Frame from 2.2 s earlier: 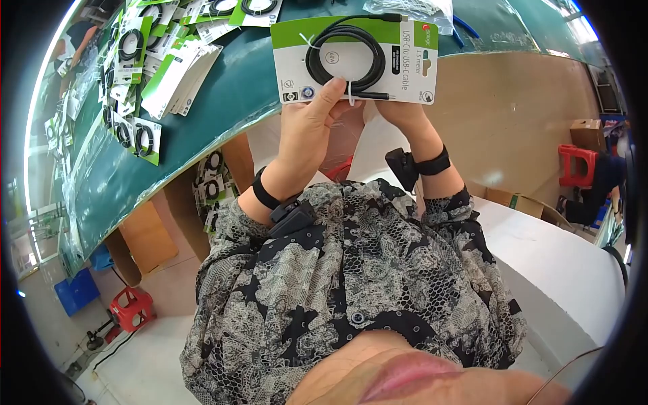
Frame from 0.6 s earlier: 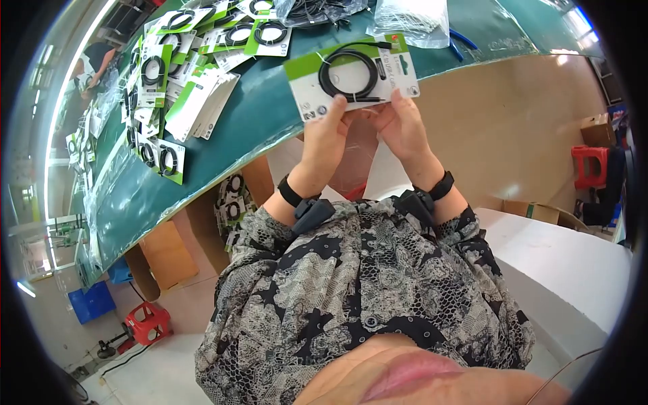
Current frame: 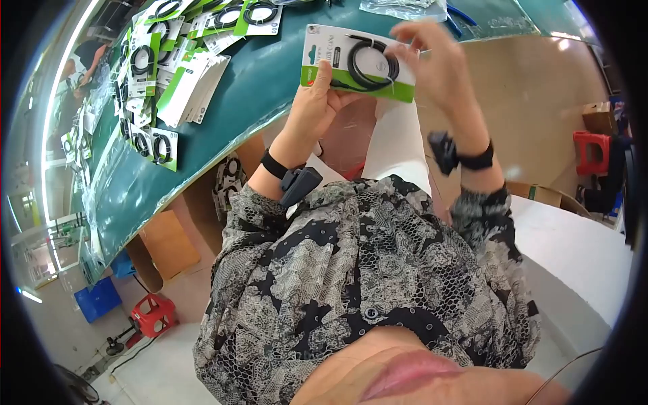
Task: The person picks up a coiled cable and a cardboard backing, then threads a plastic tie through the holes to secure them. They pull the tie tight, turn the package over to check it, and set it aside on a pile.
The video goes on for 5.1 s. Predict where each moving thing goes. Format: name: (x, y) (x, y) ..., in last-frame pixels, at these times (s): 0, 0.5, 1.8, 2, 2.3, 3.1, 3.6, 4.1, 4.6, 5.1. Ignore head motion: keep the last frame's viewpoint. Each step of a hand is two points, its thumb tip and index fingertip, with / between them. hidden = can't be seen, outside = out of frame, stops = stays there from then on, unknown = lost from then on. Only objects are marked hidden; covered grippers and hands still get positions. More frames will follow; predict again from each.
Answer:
green and white card with coiled black cable: (358, 63) (357, 63) (301, 46) (303, 46) (304, 49) (318, 13) (336, 7) (339, 14) (333, 22) (326, 22)
left hand: (326, 60)/(347, 57) (352, 83)/(347, 66) (291, 60)/(283, 52) (292, 60)/(286, 52) (294, 61)/(287, 53) (304, 30)/(299, 20) (310, 29)/(319, 25) (312, 36)/(320, 31) (312, 40)/(315, 34) (321, 43)/(313, 35)
right hand: (387, 43)/(392, 31) (384, 84)/(371, 71) (383, 0)/outside (383, 2)/(384, 1) (383, 1)/outside (377, 18)/(377, 14) (358, 38)/(361, 32) (349, 38)/(349, 27) (358, 43)/(364, 26) (339, 45)/(338, 40)

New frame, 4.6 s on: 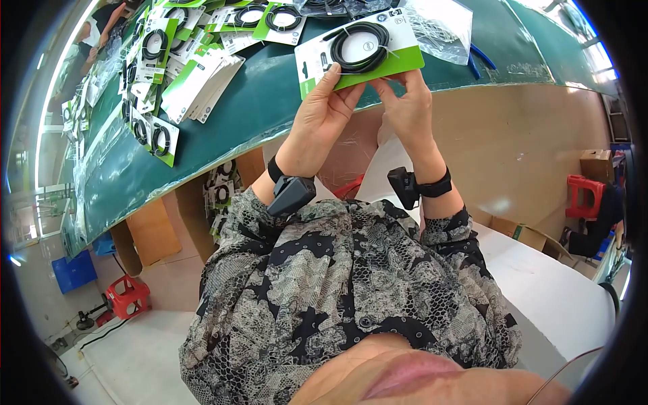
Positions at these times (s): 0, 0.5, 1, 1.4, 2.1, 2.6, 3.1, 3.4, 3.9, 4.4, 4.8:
green and white card with coiled black cable: (359, 51) (353, 52) (390, 89) (409, 131) (412, 143) (410, 142) (416, 170) (415, 170) (412, 168) (416, 138) (391, 60)
white plastic zip tie: hidden hidden (368, 54) (371, 62) (392, 83) hidden hidden hidden hidden (427, 167) (410, 131)
left hand: (334, 66)/(338, 59) (344, 72)/(337, 60) (371, 104)/(368, 83) (389, 142)/(396, 110) (395, 161)/(406, 131) (395, 155)/(398, 122) (398, 174)/(418, 159) (401, 179)/(419, 161) (394, 175)/(414, 157) (395, 145)/(404, 123) (372, 84)/(346, 43)
right hand: (379, 78)/(389, 61) (362, 79)/(362, 75) (389, 117)/(385, 116) (394, 131)/(395, 112) (380, 157)/(369, 140) (391, 131)/(386, 100) (372, 144)/(365, 122) (366, 148)/(359, 126) (376, 158)/(370, 132) (440, 186)/(431, 177) (437, 127)/(434, 119)

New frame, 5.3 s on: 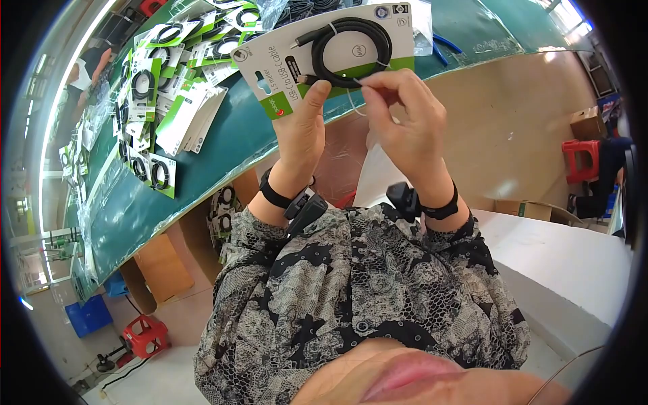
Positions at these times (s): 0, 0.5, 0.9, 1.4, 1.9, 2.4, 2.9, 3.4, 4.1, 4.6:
green and white card with coiled black cable: (329, 57) (320, 53) (317, 53) (320, 56) (315, 55) (316, 55) (315, 60) (344, 89) (335, 91) (303, 75)
white plastic zip tie: (356, 108) (346, 105) (347, 104) (347, 98) (343, 97) (343, 98) (342, 101) (344, 108) (338, 104) (333, 102)
left hand: (326, 84)/(296, 58) (317, 82)/(294, 63) (319, 81)/(287, 58) (326, 82)/(295, 61) (321, 82)/(295, 64) (316, 83)/(298, 62) (318, 87)/(287, 66) (332, 106)/(319, 85) (324, 107)/(316, 86) (305, 101)/(290, 81)
right hand: (369, 93)/(372, 82) (354, 106)/(357, 106) (354, 96)/(358, 87) (354, 78)/(357, 72) (351, 75)/(352, 68) (352, 77)/(353, 72) (352, 82)/(352, 78) (357, 90)/(353, 81) (346, 100)/(343, 86) (381, 72)/(382, 59)

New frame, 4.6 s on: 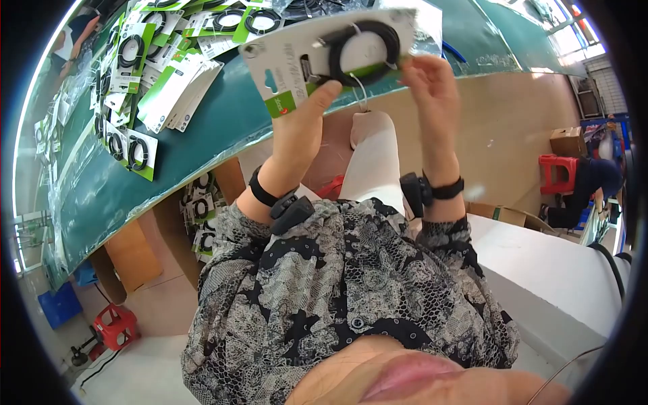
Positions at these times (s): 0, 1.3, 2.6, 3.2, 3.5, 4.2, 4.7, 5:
green and white card with coiled black cable: (332, 59) (358, 70) (366, 78) (383, 103) (371, 104) (356, 92) (357, 91) (366, 106)
left hand: (332, 86)/(318, 63) (343, 86)/(339, 71) (365, 100)/(362, 83) (371, 114)/(371, 98) (358, 109)/(359, 95) (352, 106)/(346, 88) (342, 109)/(336, 97) (353, 126)/(353, 114)
right hand: (410, 71)/(413, 59) (413, 77)/(419, 62) (415, 98)/(424, 78) (388, 114)/(394, 89) (432, 88)/(412, 78) (389, 111)/(386, 105) (384, 108)/(384, 102) (397, 119)/(389, 112)

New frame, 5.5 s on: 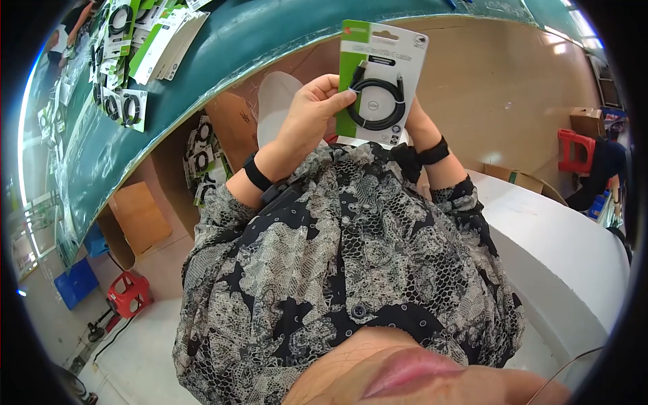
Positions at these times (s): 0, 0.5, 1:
green and white card with coiled black cable: (379, 83) (357, 69) (351, 55)
left hand: (351, 91)/(356, 84) (338, 76)/(339, 69) (336, 61)/(336, 55)
right hand: (379, 76)/(365, 64) (390, 51)/(386, 44) (376, 49)/(376, 38)

